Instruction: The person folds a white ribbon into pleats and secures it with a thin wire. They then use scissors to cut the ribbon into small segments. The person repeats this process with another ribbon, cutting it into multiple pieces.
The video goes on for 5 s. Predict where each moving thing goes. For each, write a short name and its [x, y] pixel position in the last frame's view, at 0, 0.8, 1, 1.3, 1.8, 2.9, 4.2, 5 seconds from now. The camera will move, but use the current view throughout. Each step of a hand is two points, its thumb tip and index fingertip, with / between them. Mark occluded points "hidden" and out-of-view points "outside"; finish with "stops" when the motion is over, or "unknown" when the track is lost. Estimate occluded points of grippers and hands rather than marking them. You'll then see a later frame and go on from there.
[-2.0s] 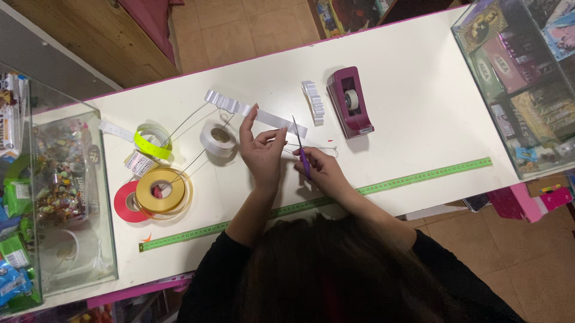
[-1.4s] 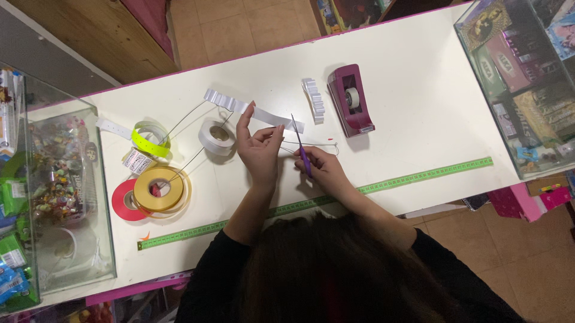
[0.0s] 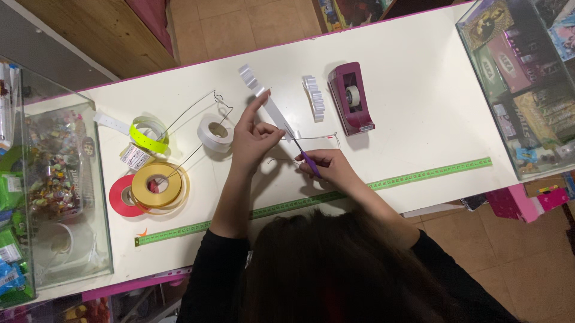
white pleated ribbon with long tail: [265, 100] [264, 96] [265, 97] [269, 94] [273, 96] [284, 105] [275, 101] [285, 107]
left hand: [282, 132]/[265, 95] [284, 134]/[267, 96] [283, 134]/[267, 96] [288, 137]/[274, 98] [292, 138]/[278, 98] [290, 136]/[280, 104] [285, 127]/[277, 113] [293, 134]/[282, 112]

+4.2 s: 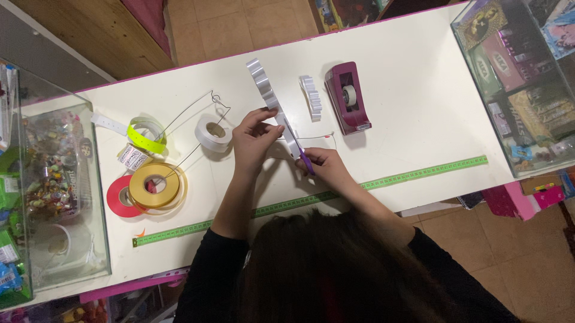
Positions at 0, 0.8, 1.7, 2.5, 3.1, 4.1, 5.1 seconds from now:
white pleated ribbon with long tail: [272, 101] [283, 108] [291, 109] [292, 110] [251, 100] [246, 96] [255, 98]
left hand: [282, 127]/[274, 113] [291, 133]/[279, 112] [298, 138]/[289, 116] [299, 140]/[290, 118] [265, 123]/[243, 98] [261, 122]/[238, 95] [269, 125]/[247, 97]
right hand: [296, 163]/[294, 157] [303, 160]/[298, 153] [304, 155]/[301, 147] [307, 154]/[303, 148] [296, 166]/[295, 160] [292, 176]/[292, 170] [293, 175]/[292, 166]

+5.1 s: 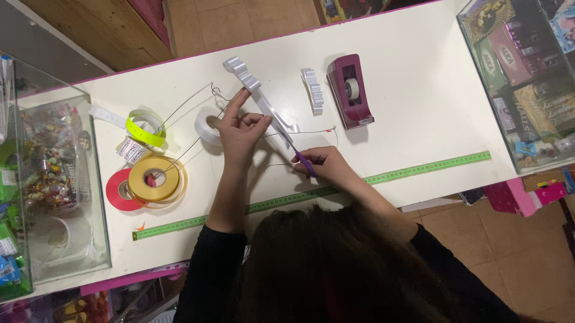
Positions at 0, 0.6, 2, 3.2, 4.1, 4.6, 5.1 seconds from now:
white pleated ribbon with long tail: [255, 91] [259, 91] [265, 92] [284, 100] [294, 104] stops
pink and purple scissors: [297, 153] [299, 151] [299, 149] [305, 148] [309, 148] stops
left hand: [269, 119]/[247, 89] [272, 119]/[252, 91] [276, 123]/[260, 90] [293, 134]/[277, 101] [301, 141]/[289, 108] [301, 141]/[287, 106] [304, 144]/[292, 109]
right hand: [293, 170]/[292, 161] [293, 167]/[293, 158] [294, 164]/[294, 155] [297, 160]/[298, 159] [295, 155]/[297, 151] [299, 155]/[303, 156] [301, 153]/[302, 152]

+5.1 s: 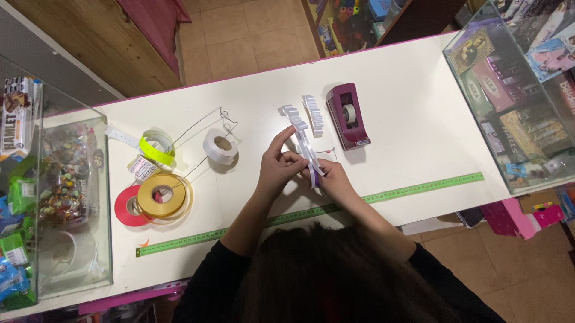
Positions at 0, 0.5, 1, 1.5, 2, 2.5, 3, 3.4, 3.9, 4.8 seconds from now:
white pleated ribbon with long tail: [299, 127] [296, 131] [260, 134] [296, 144] [287, 140] [288, 143] [288, 141] [295, 143] [287, 145] [296, 150]
pink and purple scissors: [312, 167] [310, 167] [320, 157] [313, 158] [302, 153] [301, 156] [299, 152] [308, 152] [321, 149] [316, 152]
left hand: [305, 162]/[294, 130] [303, 155]/[293, 127] [271, 136]/[265, 130] [312, 159]/[307, 149] [298, 149]/[296, 144] [299, 151]/[296, 143] [299, 152]/[298, 141] [299, 151]/[303, 154] [289, 145]/[295, 138] [299, 154]/[282, 125]
right hand: [302, 171]/[303, 170] [301, 175]/[302, 175] [313, 175]/[312, 160] [298, 186]/[309, 132] [310, 172]/[300, 138] [305, 161]/[307, 140] [300, 159]/[304, 140] [303, 158]/[312, 139] [313, 153]/[316, 151] [304, 157]/[314, 157]

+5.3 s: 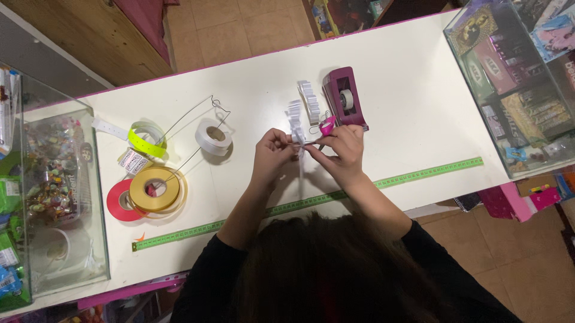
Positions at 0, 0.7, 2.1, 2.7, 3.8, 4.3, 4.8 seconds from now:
white pleated ribbon with long tail: [296, 131] [301, 133] [294, 142] [296, 143] [269, 126] [263, 103] [286, 110]
pink and purple scissors: [322, 137] [328, 134] [314, 146] [315, 145] [308, 159] [334, 126] [325, 122]
left hand: [298, 146]/[284, 143] [298, 141]/[305, 158] [299, 144]/[301, 147] [300, 145]/[299, 148] [276, 125]/[271, 129] [268, 104]/[264, 106] [292, 111]/[290, 115]
right hand: [306, 143]/[317, 144] [310, 140]/[321, 140] [301, 155]/[312, 152] [301, 154]/[311, 148] [292, 164]/[300, 162] [316, 136]/[328, 131] [309, 128]/[322, 128]

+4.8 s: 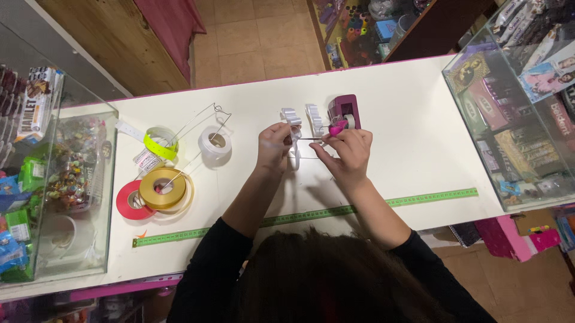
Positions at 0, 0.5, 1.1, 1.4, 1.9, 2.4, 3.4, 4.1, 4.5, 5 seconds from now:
white pleated ribbon with long tail: [294, 126] [296, 125] [303, 127] [303, 128] [305, 129] [299, 128] [301, 129] [303, 131] [298, 126] [310, 133]
pink and purple scissors: [327, 136] [333, 136] [337, 132] [337, 133] [337, 132] [335, 135] [340, 131] [339, 126] [344, 130] [332, 138]
left hand: [299, 127]/[296, 130] [301, 125]/[298, 128] [309, 126]/[308, 130] [307, 130]/[306, 132] [308, 134]/[306, 137] [303, 129]/[302, 132] [306, 132]/[302, 139] [307, 133]/[303, 139] [302, 130]/[300, 134] [314, 137]/[311, 140]
right hand: [313, 141]/[324, 141] [318, 139]/[328, 141] [318, 138]/[328, 137] [319, 138]/[330, 138] [320, 138]/[331, 137] [318, 141]/[328, 140] [321, 137]/[331, 135] [325, 134]/[333, 125] [328, 136]/[335, 130] [318, 143]/[325, 143]

